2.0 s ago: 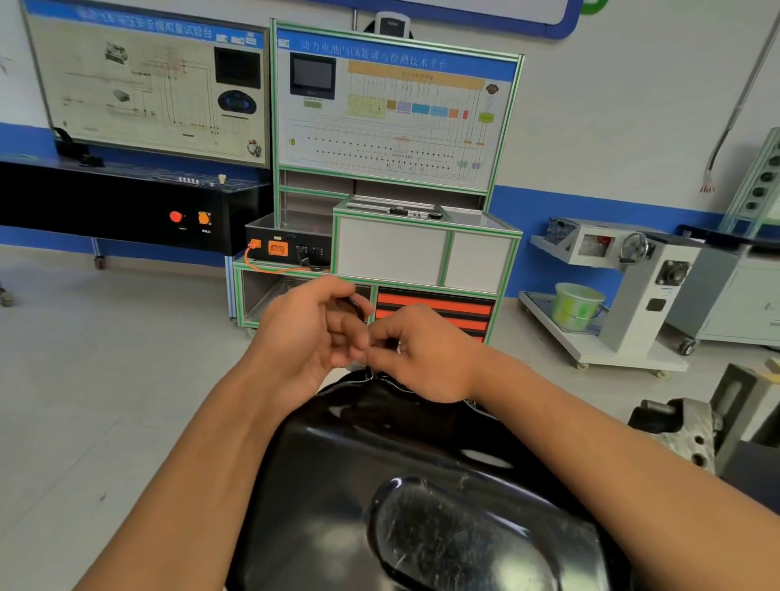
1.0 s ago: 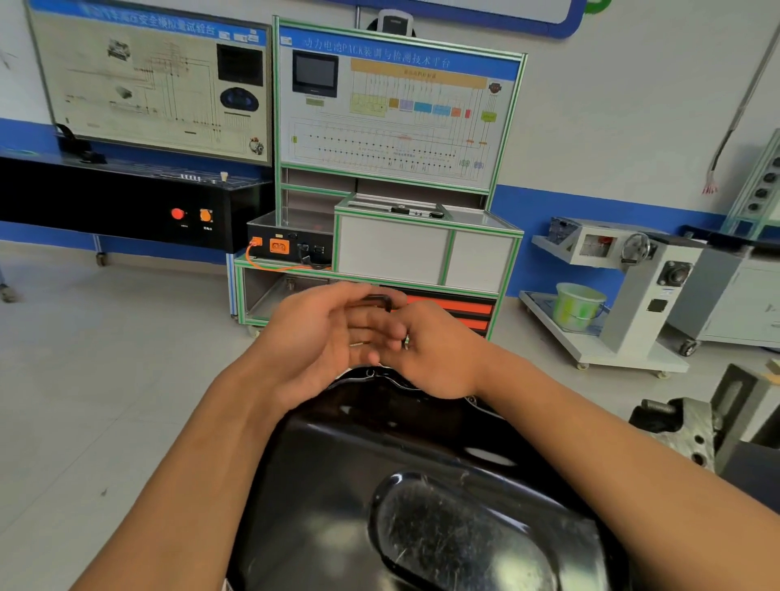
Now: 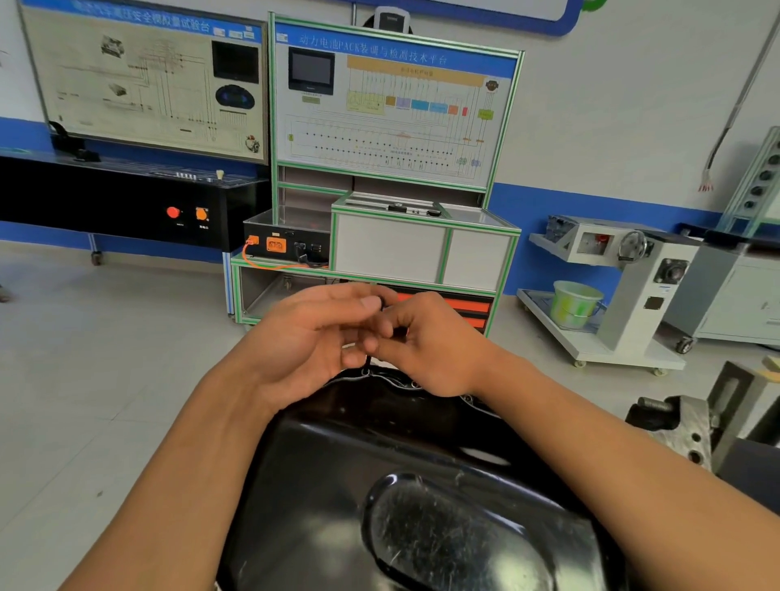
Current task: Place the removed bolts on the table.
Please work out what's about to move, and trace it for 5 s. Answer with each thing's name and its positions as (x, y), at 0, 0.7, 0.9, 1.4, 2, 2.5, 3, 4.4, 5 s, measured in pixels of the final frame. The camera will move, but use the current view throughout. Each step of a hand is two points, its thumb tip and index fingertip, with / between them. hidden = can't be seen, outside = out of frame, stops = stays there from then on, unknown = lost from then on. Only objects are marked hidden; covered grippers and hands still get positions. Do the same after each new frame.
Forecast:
black L-shaped hex key: (370, 335) (374, 296) (377, 300) (368, 300) (369, 363) (380, 298) (359, 321) (384, 298) (358, 339)
left hand: (383, 309)/(402, 307) (363, 280)/(402, 295) (372, 287)/(400, 298) (409, 289)/(382, 311) (399, 307)/(400, 314) (369, 282)/(406, 297) (359, 263)/(368, 320) (388, 302)/(411, 297) (383, 265)/(350, 318)
right hand: (360, 341)/(383, 363) (366, 343)/(354, 349) (367, 343)/(391, 359) (372, 343)/(380, 359) (377, 341)/(387, 360) (367, 343)/(383, 364) (354, 345)/(358, 360) (372, 342)/(383, 356) (351, 351)/(361, 363)

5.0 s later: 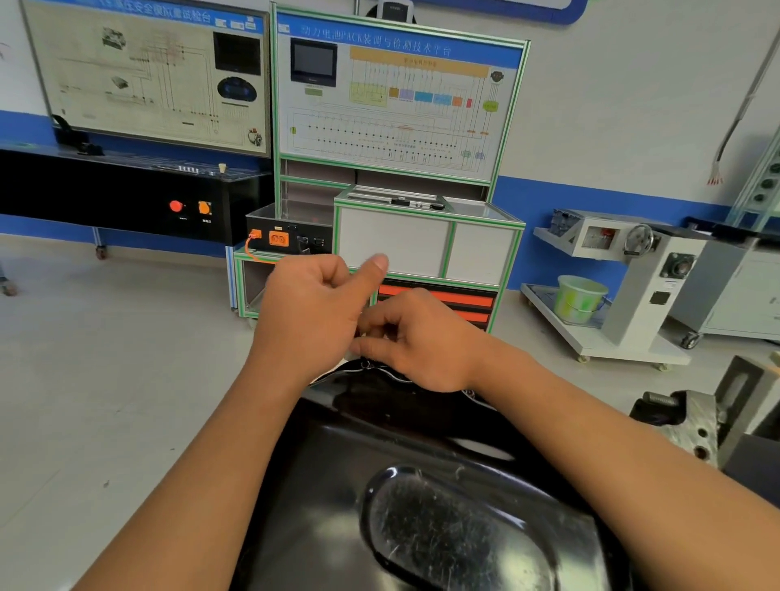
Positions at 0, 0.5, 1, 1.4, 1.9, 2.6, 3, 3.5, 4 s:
black L-shaped hex key: (358, 331) (355, 326) (352, 321) (352, 312) (352, 302) (396, 303) (389, 308) (347, 328) (372, 308)
left hand: (383, 256)/(350, 310) (390, 295)/(409, 298) (346, 250)/(357, 304) (398, 293)/(413, 298) (343, 256)/(367, 299) (389, 288)/(420, 290) (378, 305)/(412, 311) (350, 251)/(350, 311) (371, 288)/(390, 310)
right hand: (351, 343)/(361, 355) (367, 338)/(392, 351) (348, 348)/(358, 358) (374, 342)/(376, 355) (350, 346)/(365, 360) (386, 342)/(404, 367) (368, 348)/(380, 356) (350, 351)/(350, 354) (354, 350)/(367, 372)

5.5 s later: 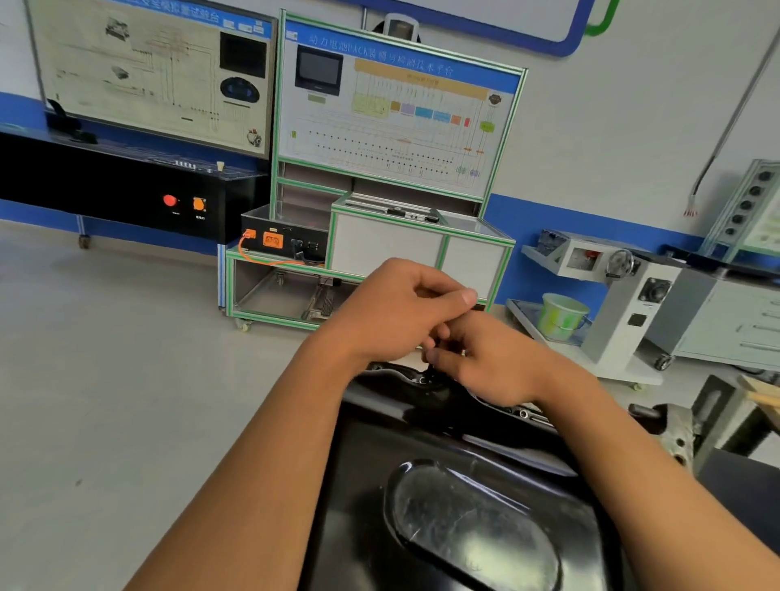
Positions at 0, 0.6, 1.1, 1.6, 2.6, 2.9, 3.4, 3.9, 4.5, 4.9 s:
black L-shaped hex key: (433, 342) (438, 328) (411, 323) (418, 329) (434, 342) (433, 344) (435, 326) (428, 341) (435, 338) (441, 324)
left hand: (467, 292)/(475, 303) (445, 328)/(455, 310) (419, 299)/(413, 318) (446, 348)/(464, 334) (447, 329)/(474, 323) (464, 326)/(461, 322) (438, 307)/(467, 309) (478, 300)/(462, 317) (449, 322)/(482, 307) (435, 312)/(470, 311)
right hand: (426, 350)/(438, 360) (420, 350)/(421, 361) (411, 363)/(415, 377) (424, 371)/(446, 368) (429, 369)/(463, 379) (419, 357)/(414, 350) (419, 364)/(461, 369) (411, 355)/(410, 354) (418, 367)/(443, 378) (424, 362)/(453, 371)

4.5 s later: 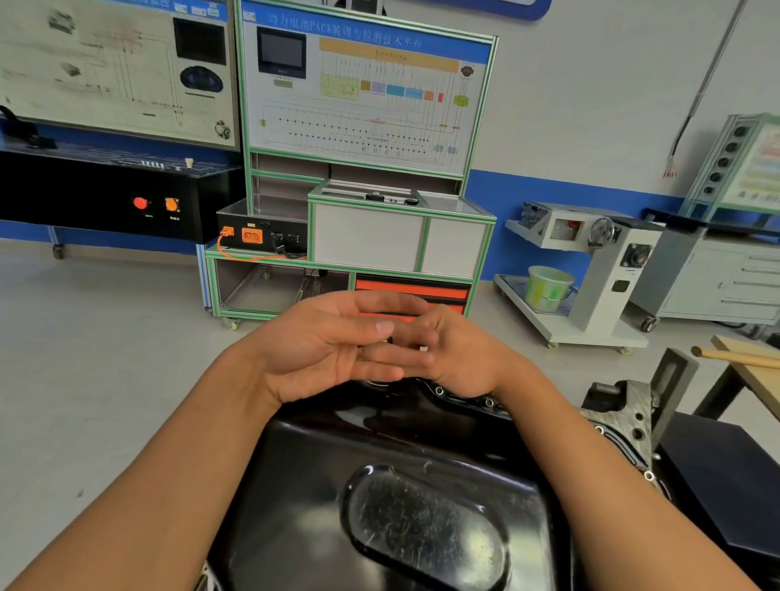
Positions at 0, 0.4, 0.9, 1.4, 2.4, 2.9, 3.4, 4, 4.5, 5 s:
black L-shaped hex key: (390, 341) (396, 326) (378, 326) (395, 335) (381, 320) (395, 340) (391, 316) (397, 322) (385, 320) (394, 332)
left hand: (398, 328)/(431, 309) (385, 318)/(423, 313) (385, 292)/(407, 298) (391, 337)/(429, 304) (377, 296)/(407, 294) (411, 360)/(428, 335) (411, 280)/(422, 307) (397, 324)/(430, 297) (386, 305)/(422, 297) (418, 312)/(415, 308)
right hand: (380, 368)/(403, 379) (386, 363)/(411, 371) (368, 357)/(377, 368) (383, 369)/(410, 377) (372, 355)/(377, 366) (387, 370)/(421, 372) (383, 362)/(416, 370) (387, 357)/(385, 358) (385, 359)/(373, 354) (377, 356)/(379, 360)

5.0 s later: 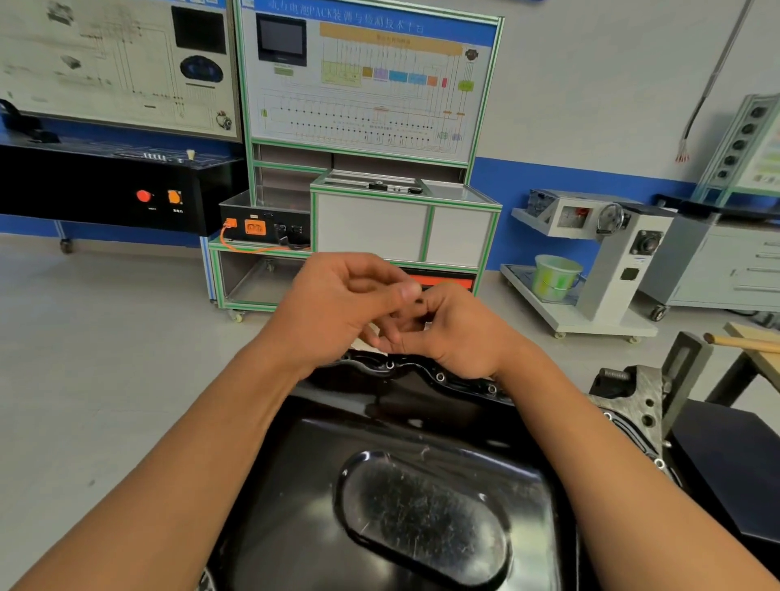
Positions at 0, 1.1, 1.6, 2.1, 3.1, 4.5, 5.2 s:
left hand: (415, 293)/(413, 290) (388, 319)/(396, 317) (391, 329)/(374, 328) (400, 336)/(404, 344) (409, 360)/(393, 342) (408, 356)/(406, 346) (413, 357)/(405, 341)
right hand: (374, 341)/(376, 345) (371, 351)/(373, 342) (348, 302)/(378, 308) (383, 332)/(378, 309) (371, 336)/(387, 339) (371, 333)/(381, 323) (371, 336)/(373, 319)

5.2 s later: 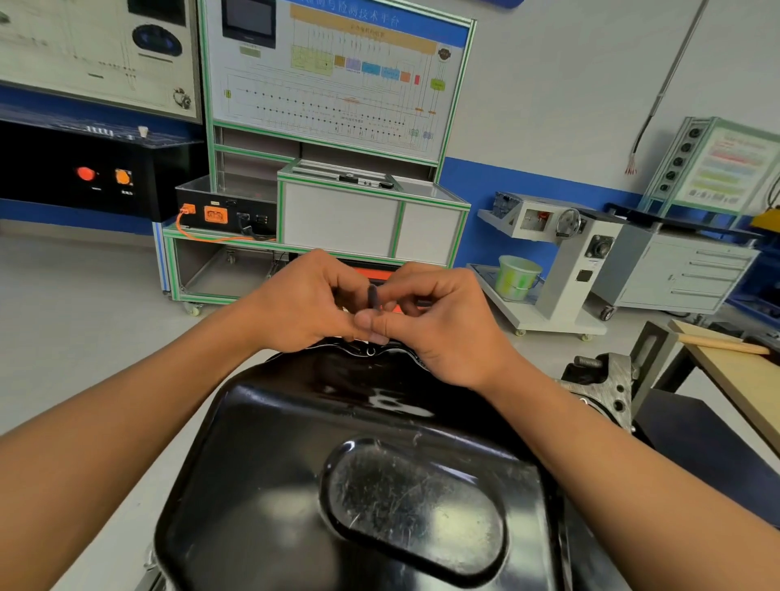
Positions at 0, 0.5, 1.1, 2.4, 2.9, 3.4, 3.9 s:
black L-shaped hex key: (372, 301) (377, 289) (381, 290) (390, 298) (395, 283) (398, 287) (394, 296)
left hand: (401, 342)/(392, 326) (391, 332)/(392, 328) (394, 337)/(375, 319) (396, 330)/(405, 326) (390, 328)/(404, 330) (390, 329)/(401, 313) (393, 335)/(407, 317)
right hand: (356, 320)/(359, 301) (358, 319)/(370, 306) (359, 317)/(368, 304) (364, 316)/(368, 308) (367, 312)/(372, 310) (377, 288)/(374, 304) (369, 298)/(376, 322)

